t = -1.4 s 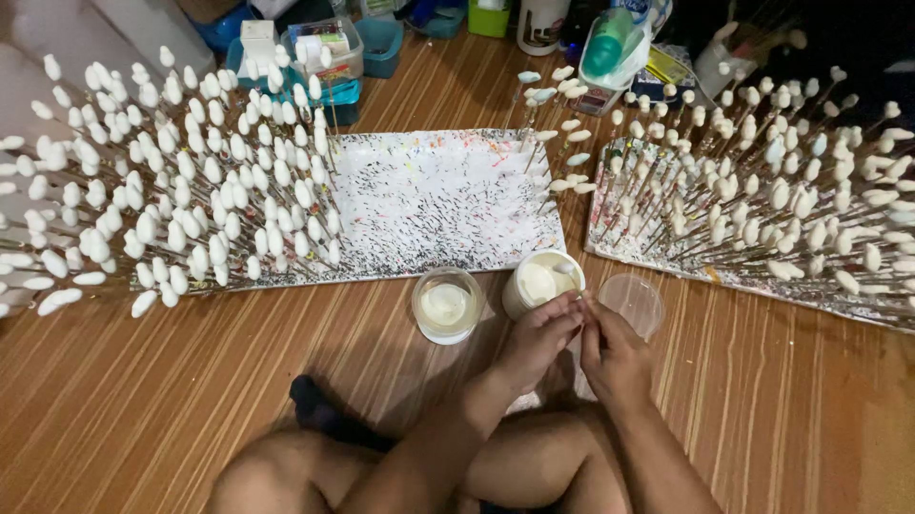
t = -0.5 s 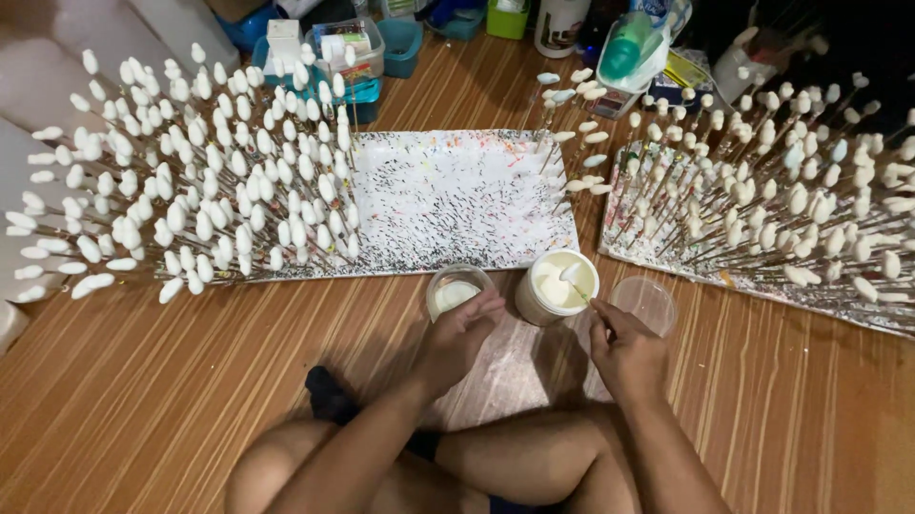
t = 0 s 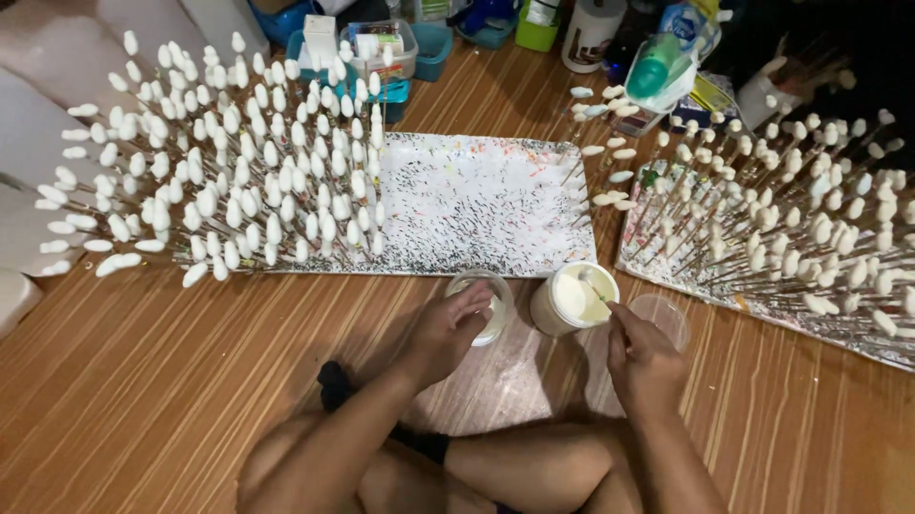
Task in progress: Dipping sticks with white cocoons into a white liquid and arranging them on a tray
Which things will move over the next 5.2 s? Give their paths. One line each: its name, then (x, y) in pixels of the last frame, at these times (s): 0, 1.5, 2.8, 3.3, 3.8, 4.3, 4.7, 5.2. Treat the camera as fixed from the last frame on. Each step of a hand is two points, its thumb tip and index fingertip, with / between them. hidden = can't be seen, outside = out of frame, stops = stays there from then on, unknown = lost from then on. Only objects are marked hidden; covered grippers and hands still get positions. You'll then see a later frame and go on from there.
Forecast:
stick with white cocoon: (599, 294) (490, 317) (493, 329) (493, 316) (502, 315) (508, 308) (509, 307) (503, 316)
left hand: (488, 318)/(479, 282) (450, 321)/(444, 305) (457, 323)/(449, 300) (439, 315)/(441, 299) (436, 321)/(440, 300) (445, 320)/(442, 307) stops
right hand: (621, 319)/(609, 308) (511, 326)/(507, 322) (510, 338)/(504, 330) (511, 337)/(504, 321) (516, 333)/(513, 323) (521, 327)/(518, 319) (522, 326)/(518, 317) (519, 339)/(515, 328)

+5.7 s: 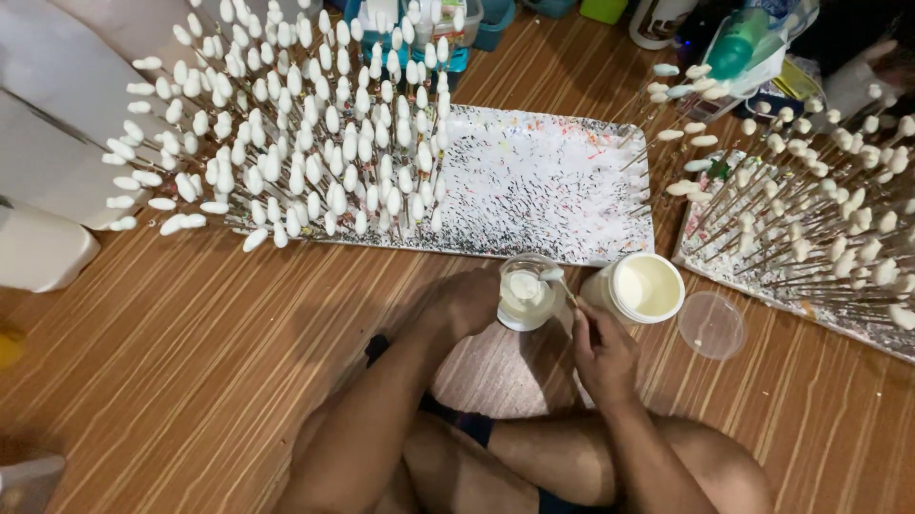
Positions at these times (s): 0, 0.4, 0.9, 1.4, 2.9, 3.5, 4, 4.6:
stick with white cocoon: (568, 291) (561, 297) (569, 286) (592, 314) (144, 320) (196, 263) (204, 262) (206, 263)
left hand: (499, 300)/(494, 281) (499, 305)/(495, 282) (497, 301)/(491, 283) (482, 310)/(486, 310) (155, 319)/(152, 307) (200, 263)/(193, 255) (208, 260)/(204, 255) (206, 262)/(207, 257)
right hand: (578, 312)/(576, 302) (572, 316)/(573, 310) (579, 307)/(578, 300) (591, 324)/(595, 308) (425, 285)/(434, 257) (417, 279)/(447, 246) (356, 302)/(377, 264) (370, 292)/(385, 256)

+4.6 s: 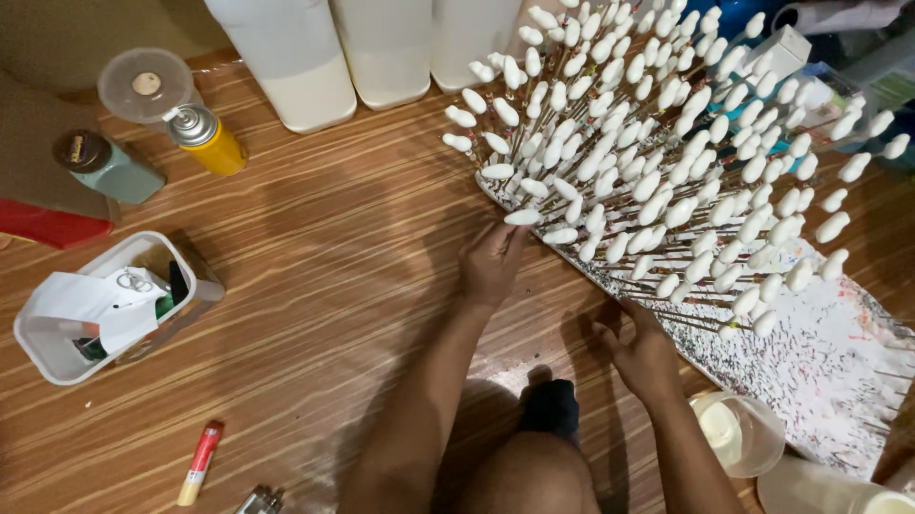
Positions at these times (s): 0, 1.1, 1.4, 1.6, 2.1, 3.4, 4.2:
stick with white cocoon: (519, 224) (514, 226) (518, 228) (520, 228) (522, 227) (556, 224) hidden
left hand: (522, 225)/(529, 221) (517, 224)/(521, 223) (521, 224)/(524, 229) (522, 219)/(526, 225) (520, 224)/(526, 215) (527, 273)/(526, 262) (795, 422)/(793, 410)
right hand: (597, 330)/(623, 305) (598, 330)/(622, 305) (598, 330)/(623, 305) (598, 331)/(621, 306) (599, 332)/(622, 307) (684, 378)/(697, 347) outside

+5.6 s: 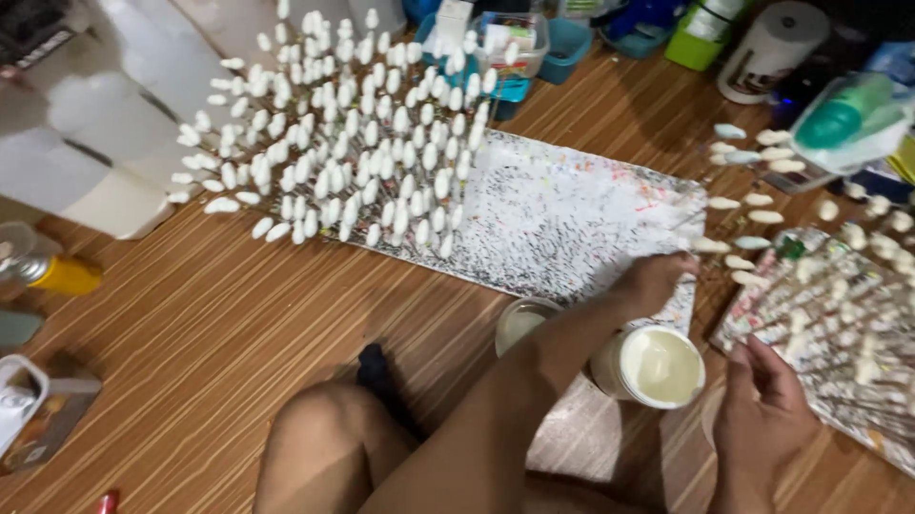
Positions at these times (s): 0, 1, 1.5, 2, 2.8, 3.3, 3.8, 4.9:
stick with white cocoon: (696, 254) (450, 319) (518, 353) (571, 365) (724, 415) (824, 430) (794, 348) (688, 339)
stick with white cocoon: hidden hidden hidden hidden hidden hidden (726, 282) (619, 326)
left hand: (678, 277)/(695, 274) (498, 328)/(527, 336) (516, 321)/(543, 325) (544, 365)/(565, 353) (651, 431)/(646, 348) (668, 321)/(678, 308) (710, 296)/(724, 282) (622, 358)/(632, 357)
right hand: (740, 356)/(750, 344) (539, 420)/(541, 393) (619, 398)/(620, 374) (674, 413)/(673, 390) (771, 449)/(738, 448) (822, 456)/(801, 434) (803, 393)/(787, 376) (723, 376)/(724, 364)

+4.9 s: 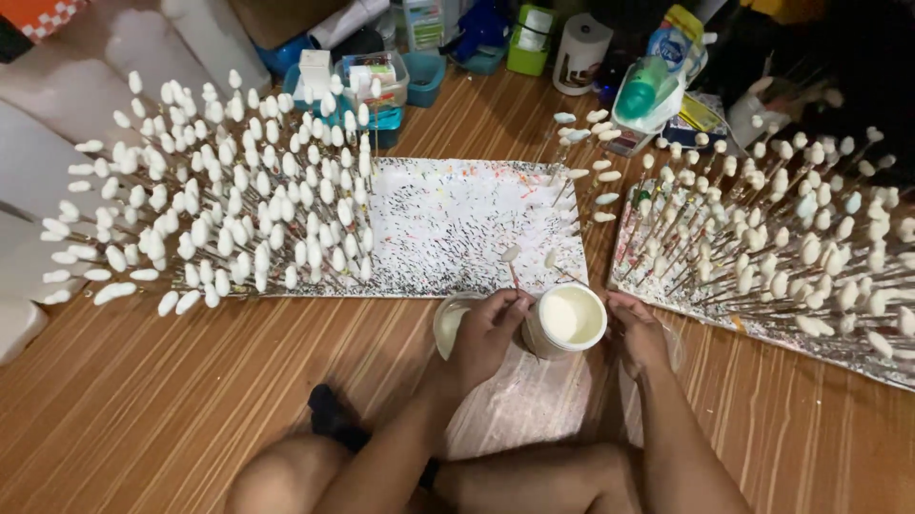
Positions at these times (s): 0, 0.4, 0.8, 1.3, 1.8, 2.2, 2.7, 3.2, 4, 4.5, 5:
stick with white cocoon: (516, 280) (563, 327) (596, 325) (576, 324) (575, 326) (586, 325) (595, 337) (602, 330) (607, 337) (613, 335) (605, 339)
left hand: (526, 304)/(535, 302) (561, 317)/(570, 317) (574, 339)/(596, 352) (561, 360)/(575, 377) (559, 358)/(574, 374) (570, 353)/(589, 370) (594, 350)/(607, 347) (611, 358)/(615, 332) (577, 371)/(593, 354) (528, 352)/(545, 335) (509, 357)/(521, 333)
right hand: (613, 303)/(611, 294) (646, 334)/(665, 305) (630, 350)/(632, 336) (590, 331)/(584, 327) (593, 333)/(584, 330) (618, 340)/(608, 335) (628, 402)/(626, 384) (618, 366)/(609, 350) (622, 368)/(615, 354) (631, 367)/(618, 348) (623, 370)/(618, 353)

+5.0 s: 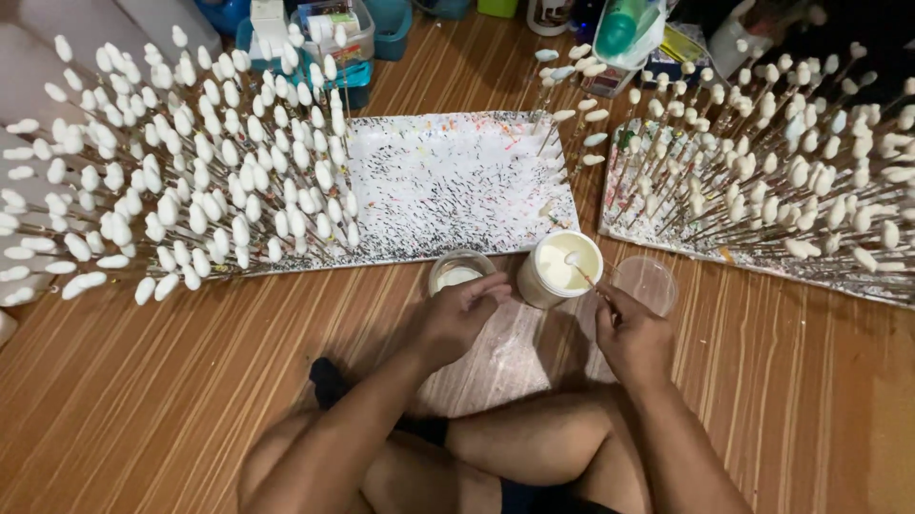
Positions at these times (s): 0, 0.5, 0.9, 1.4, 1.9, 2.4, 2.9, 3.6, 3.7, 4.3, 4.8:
stick with white cocoon: (588, 278) (584, 276) (613, 268) (589, 275) (583, 274) (578, 275) (574, 276) (587, 271) (583, 273) (565, 283) (588, 323)
left hand: (495, 302)/(505, 278) (466, 308)/(473, 286) (475, 312)/(481, 291) (481, 310)/(485, 290) (480, 312)/(485, 292) (476, 308)/(483, 287) (474, 307)/(481, 285) (475, 310)/(483, 286) (476, 310)/(484, 286) (473, 308)/(478, 286) (468, 305)/(473, 279)
right hand: (606, 306)/(601, 290) (613, 303)/(600, 289) (623, 305)/(620, 284) (603, 302)/(595, 289) (605, 299)/(594, 288) (593, 306)/(586, 293) (587, 307)/(581, 295) (612, 294)/(606, 283) (619, 293)/(604, 285) (591, 302)/(586, 284) (581, 323)/(587, 306)

